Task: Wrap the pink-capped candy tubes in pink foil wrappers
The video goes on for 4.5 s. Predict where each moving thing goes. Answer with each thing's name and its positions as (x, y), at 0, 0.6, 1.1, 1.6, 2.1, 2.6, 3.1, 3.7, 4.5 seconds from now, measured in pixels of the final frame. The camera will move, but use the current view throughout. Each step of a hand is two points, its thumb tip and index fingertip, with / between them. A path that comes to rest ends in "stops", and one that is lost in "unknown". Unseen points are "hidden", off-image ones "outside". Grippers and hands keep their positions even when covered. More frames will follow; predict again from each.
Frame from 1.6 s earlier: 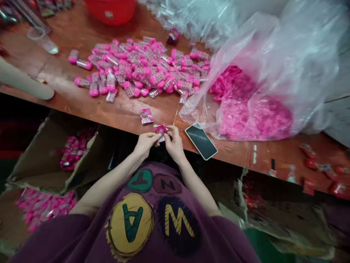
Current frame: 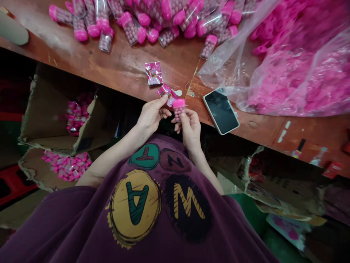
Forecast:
pink foil wrapper: (167, 94) (168, 101) (169, 101) (171, 101) (173, 103) (174, 104) (172, 108) (161, 109) hidden
pink-capped candy tube: (179, 110) (184, 113) (179, 117) (177, 117) (176, 118) (176, 115) (173, 113) (162, 112) hidden
left hand: (172, 89)/(168, 102) (169, 93)/(167, 105) (170, 94)/(168, 105) (176, 98)/(173, 111) (184, 105)/(180, 119) (181, 108)/(177, 119) (176, 112)/(174, 122) (168, 111)/(165, 122) (152, 104)/(155, 107)
right hand: (183, 111)/(182, 112) (187, 116)/(187, 117) (183, 117)/(182, 120) (181, 118)/(180, 120) (179, 119)/(183, 113) (179, 117)/(180, 110) (178, 114)/(177, 108) (163, 116)/(164, 108) (160, 83)/(158, 78)

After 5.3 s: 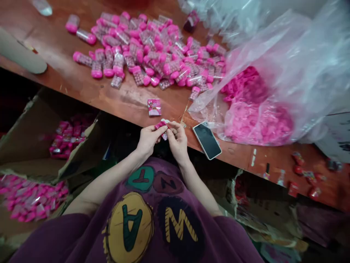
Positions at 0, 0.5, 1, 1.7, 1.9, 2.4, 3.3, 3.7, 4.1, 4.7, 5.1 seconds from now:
pink foil wrapper: (161, 129) (169, 122) (160, 122) (170, 127) (168, 128) (167, 129) (169, 135) (154, 132) hidden hidden hidden
pink-capped candy tube: (194, 94) (198, 91) (189, 111) (175, 142) (174, 142) (174, 140) (172, 142) (156, 136) hidden hidden hidden
pink foil wrapper: hidden hidden hidden hidden hidden hidden hidden hidden (154, 103) (161, 119) (158, 122)
left hand: (170, 124)/(164, 132) (169, 119)/(164, 124) (161, 116)/(158, 124) (173, 129)/(169, 133) (175, 130)/(171, 135) (175, 132)/(173, 138) (175, 134)/(172, 142) (154, 129)/(154, 135) (94, 132)/(98, 132) (163, 118)/(160, 126) (163, 123)/(161, 129)
right hand: (166, 127)/(168, 122) (196, 95)/(193, 94) unknown

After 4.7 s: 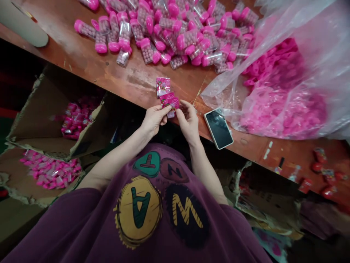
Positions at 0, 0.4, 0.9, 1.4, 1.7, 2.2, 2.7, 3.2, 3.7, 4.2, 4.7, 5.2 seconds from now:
pink foil wrapper: (170, 103) (166, 106) (177, 106) (169, 95) (165, 97) (166, 105) (171, 112) (173, 113) (171, 116) (172, 117) (173, 117) (176, 115)
pink-capped candy tube: hidden hidden hidden hidden hidden (189, 114) (185, 123) (181, 124) (181, 127) (189, 128) (183, 129) (181, 128)
left hand: (173, 103)/(168, 111) (172, 108)/(169, 115) (184, 107)/(177, 114) (174, 93)/(167, 102) (171, 93)/(164, 102) (170, 101)/(166, 108) (175, 108)/(172, 117) (178, 110)/(173, 119) (175, 112)/(172, 119) (177, 113)/(170, 123) (179, 114)/(174, 124) (185, 119)/(179, 127)
right hand: (176, 109)/(175, 102) (184, 106)/(184, 102) (181, 107)/(181, 102) (182, 86)/(177, 85) (214, 59)/(210, 56) (191, 107)/(183, 104) (175, 124)/(183, 113) (178, 128)/(185, 115) (177, 130)/(184, 118) (195, 125)/(186, 122) (192, 128)/(184, 122) (181, 134)/(185, 121)

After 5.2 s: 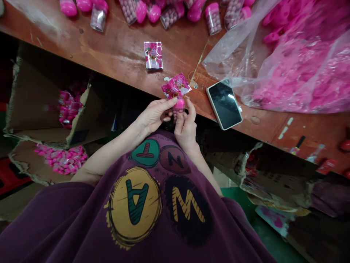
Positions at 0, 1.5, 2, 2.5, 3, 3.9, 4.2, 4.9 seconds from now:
pink foil wrapper: (171, 90) (175, 96) (165, 95) hidden hidden hidden hidden hidden
pink-capped candy tube: (179, 107) (176, 103) (166, 100) hidden hidden hidden hidden hidden
pink foil wrapper: (182, 83) (182, 83) (182, 83) (169, 91) (164, 95) (154, 91) (156, 95) (161, 94)
pink-capped candy tube: hidden hidden hidden hidden hidden (182, 66) (179, 71) (188, 95)
left hand: (182, 95)/(175, 106) (184, 102)/(179, 115) (176, 100)/(170, 113) (146, 94)/(153, 103) (169, 92)/(168, 103) (159, 88)/(160, 96) (162, 91)/(161, 100) (170, 92)/(165, 102)
right hand: (178, 114)/(183, 99) (182, 106)/(184, 91) (166, 108)/(168, 95) (165, 107)/(169, 91) (206, 6)/outside (171, 66)/(186, 58) (180, 84)/(179, 60) (179, 96)/(181, 91)

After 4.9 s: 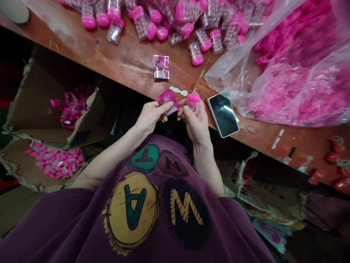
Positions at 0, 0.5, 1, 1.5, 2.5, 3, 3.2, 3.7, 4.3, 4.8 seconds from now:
pink foil wrapper: (168, 102) (165, 108) (162, 107) (166, 107) (169, 104) (172, 103) (172, 106) (168, 107) (172, 108) (177, 108)
pink-capped candy tube: (192, 104) (182, 107) (177, 120) (176, 120) (176, 118) (177, 117) (177, 122) (184, 120) stops
left hand: (175, 100)/(170, 109) (169, 100)/(166, 110) (164, 94)/(161, 105) (168, 95)/(165, 109) (180, 106)/(172, 116) (175, 99)/(171, 111) (174, 102)/(168, 114) (171, 101)/(165, 110) (174, 102)/(172, 111) (179, 105)/(175, 113)
right hand: (185, 105)/(185, 100) (173, 107)/(178, 104) (180, 110)/(174, 108) (178, 114)/(176, 106) (175, 122)/(180, 108) (179, 120)/(177, 111) (183, 118)/(175, 112) (184, 123)/(187, 113) (181, 124)/(186, 113) (178, 125)/(185, 115)

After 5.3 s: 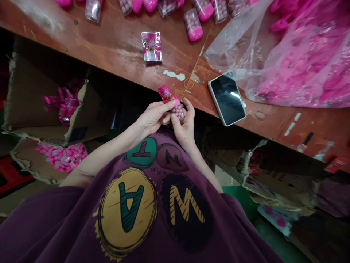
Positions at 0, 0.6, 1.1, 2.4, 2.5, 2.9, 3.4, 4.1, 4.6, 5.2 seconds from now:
pink foil wrapper: hidden hidden hidden (153, 46) (152, 48) (164, 67) (157, 68) (154, 54) (157, 54) (169, 64)
pink-capped candy tube: (193, 25) (193, 25) (193, 25) (193, 25) (193, 25) (193, 25) (193, 25) (193, 25) (185, 38) (183, 86)
left hand: (181, 97)/(175, 109) (180, 97)/(175, 109) (179, 97)/(174, 110) (116, 82)/(126, 89) (133, 67)/(142, 81) (165, 74)/(161, 81) (164, 69)/(157, 81) (157, 52)/(146, 64) (156, 52)/(152, 58) (175, 64)/(170, 77)
right hand: (172, 114)/(182, 98) (178, 109)/(181, 94) (175, 111)/(179, 94) (154, 60)/(150, 54) (156, 63)/(151, 56) (171, 73)/(173, 61) (166, 69)/(166, 65) (176, 37)/(170, 44) (188, 41)/(188, 41) (179, 87)/(184, 76)

